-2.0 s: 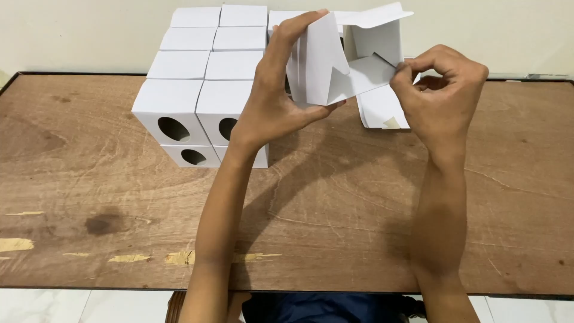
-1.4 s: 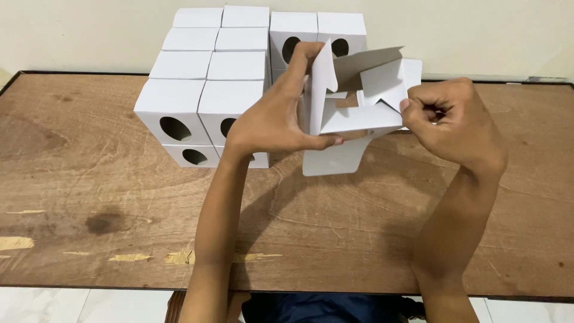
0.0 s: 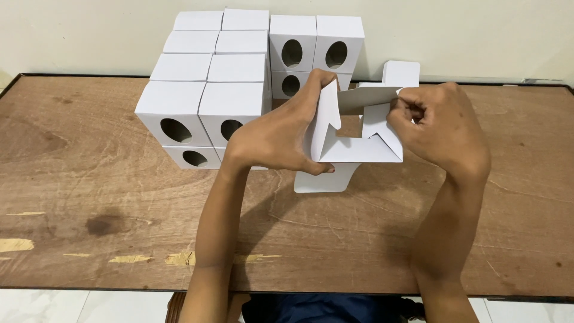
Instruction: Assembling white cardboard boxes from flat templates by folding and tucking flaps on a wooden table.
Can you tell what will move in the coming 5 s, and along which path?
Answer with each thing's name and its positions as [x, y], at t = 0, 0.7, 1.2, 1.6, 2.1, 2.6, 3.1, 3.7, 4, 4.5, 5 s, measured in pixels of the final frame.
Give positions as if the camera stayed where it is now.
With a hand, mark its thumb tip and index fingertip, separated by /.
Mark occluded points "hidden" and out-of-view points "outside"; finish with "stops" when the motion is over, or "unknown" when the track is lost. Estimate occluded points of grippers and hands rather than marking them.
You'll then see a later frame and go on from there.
white cardboard box with oval window: [355, 133] [349, 134] [339, 141] [340, 144] [341, 154] [347, 171] [351, 166] [339, 166] [335, 169] [337, 169] [342, 164]
left hand: [335, 175]/[336, 90] [331, 170]/[325, 100] [327, 170]/[307, 107] [323, 173]/[307, 114] [325, 183]/[312, 145] [327, 191]/[334, 171] [323, 182]/[339, 166] [309, 159]/[312, 143] [309, 160]/[311, 150] [307, 167]/[307, 163] [313, 171]/[310, 170]
right hand: [405, 114]/[421, 133] [390, 114]/[402, 131] [374, 115]/[380, 132] [374, 125]/[377, 142] [367, 149]/[377, 119] [371, 149]/[366, 149] [376, 163]/[371, 173] [345, 174]/[340, 171] [341, 173]/[337, 169] [343, 174]/[340, 171] [352, 168]/[349, 169]

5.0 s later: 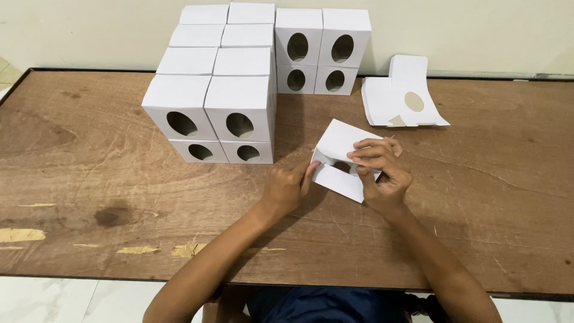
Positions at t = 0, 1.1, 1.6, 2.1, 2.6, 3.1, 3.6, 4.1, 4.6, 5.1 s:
white cardboard box with oval window: [346, 161] [347, 158] [344, 154] [333, 154] [330, 172] [322, 178] [319, 174] [317, 170] [316, 166] [314, 164]
left hand: [317, 168]/[314, 167] [318, 165]/[314, 163] [330, 170]/[319, 157] [313, 159]/[303, 139] [312, 164]/[324, 147] [323, 167]/[324, 157] [330, 175]/[331, 168] [328, 173]/[329, 164] [318, 164]/[317, 155] [313, 158]/[312, 149]
right hand: [356, 165]/[353, 167] [376, 156]/[370, 164] [382, 154]/[371, 159] [341, 162]/[360, 143] [348, 157]/[349, 147] [337, 163]/[337, 156] [339, 166]/[341, 166] stops

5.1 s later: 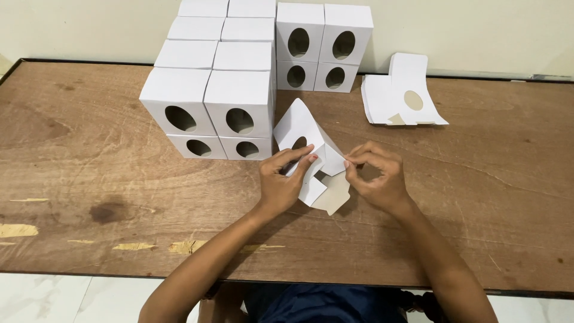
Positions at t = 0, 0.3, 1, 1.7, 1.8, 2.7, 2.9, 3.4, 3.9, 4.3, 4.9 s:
white cardboard box with oval window: [316, 161] [317, 160] [326, 141] [330, 150] [331, 149] [326, 155] [328, 154] [331, 156] [329, 153] [324, 153] [322, 160]
left hand: [315, 155]/[314, 146] [312, 153]/[311, 144] [317, 161]/[292, 129] [316, 159]/[307, 129] [315, 159]/[307, 129] [313, 160]/[307, 133] [315, 161]/[312, 135] [314, 158]/[313, 130] [323, 166]/[305, 136] [333, 177]/[316, 142] [337, 180]/[320, 152]
right hand: [344, 162]/[344, 161] [346, 161]/[350, 162] [345, 163]/[351, 129] [345, 167]/[352, 135] [344, 167]/[349, 136] [335, 168]/[339, 155] [330, 168]/[354, 139] [343, 165]/[351, 128] [338, 166]/[351, 125] [345, 164]/[346, 135] [348, 163]/[346, 143]

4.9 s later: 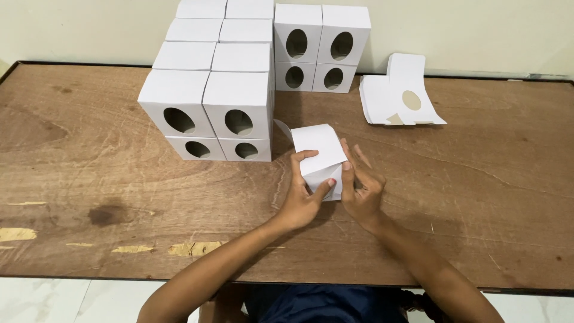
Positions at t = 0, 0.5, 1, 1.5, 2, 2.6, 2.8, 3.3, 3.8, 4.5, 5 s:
white cardboard box with oval window: [320, 161] [319, 157] [320, 155] [322, 151] [324, 148] [321, 144] [319, 141] [317, 140] [325, 140] [327, 162] [323, 158]
left hand: [335, 181]/[318, 153] [335, 177]/[316, 153] [337, 176]/[316, 152] [329, 171]/[307, 144] [325, 174]/[304, 143] [286, 156]/[292, 140] [290, 159]/[293, 138] [287, 164]/[287, 135] [288, 154]/[311, 131] [329, 197]/[293, 119] [325, 192]/[295, 122]
right hand: [346, 164]/[344, 143] [343, 169]/[345, 147] [344, 168]/[345, 147] [343, 174]/[347, 148] [349, 177]/[346, 153] [349, 181]/[343, 157] [341, 185]/[344, 157] [340, 181]/[344, 156] [348, 184]/[351, 158] [337, 178]/[337, 160] [335, 175]/[332, 171]

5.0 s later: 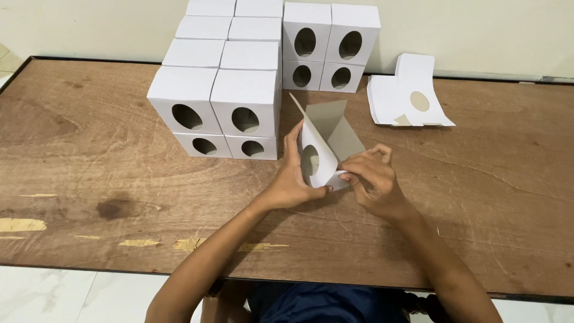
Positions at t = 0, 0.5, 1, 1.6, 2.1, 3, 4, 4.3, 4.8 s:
white cardboard box with oval window: [330, 156] [329, 154] [327, 155] [327, 156] [327, 158] [327, 165] [322, 194] stops
left hand: [331, 191]/[302, 120] [329, 193]/[303, 125] [328, 188]/[301, 120] [327, 191]/[303, 123] [325, 192]/[306, 121] [315, 192]/[305, 130] [313, 210]/[337, 159] [311, 198]/[332, 160] [309, 195]/[331, 163]
right hand: [342, 174]/[339, 170] [337, 176]/[337, 175] [342, 169]/[340, 166] [345, 167]/[344, 169] [351, 167]/[349, 169] [349, 173]/[348, 180] [337, 176]/[343, 163] [343, 158]/[340, 168] [345, 161]/[340, 163]

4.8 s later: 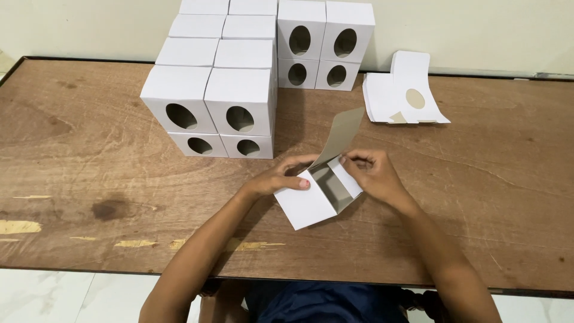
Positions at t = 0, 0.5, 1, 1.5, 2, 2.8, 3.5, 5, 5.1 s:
white cardboard box with oval window: [317, 191] [317, 189] [317, 187] [313, 182] [311, 179] [312, 184] [317, 192] [334, 174] [334, 174]
left hand: [306, 192]/[328, 160] [308, 194]/[329, 157] [307, 192]/[327, 152] [304, 188]/[324, 146] [303, 190]/[321, 142] [301, 172]/[321, 154] [307, 181]/[328, 163] [310, 192]/[314, 143] [316, 187]/[320, 142]
right hand: [341, 159]/[337, 161] [341, 163]/[337, 165] [343, 158]/[342, 163] [344, 163]/[342, 162] [350, 165]/[347, 168] [353, 186]/[367, 196] [349, 177]/[360, 188] [352, 152]/[349, 150] [351, 150]/[349, 147]

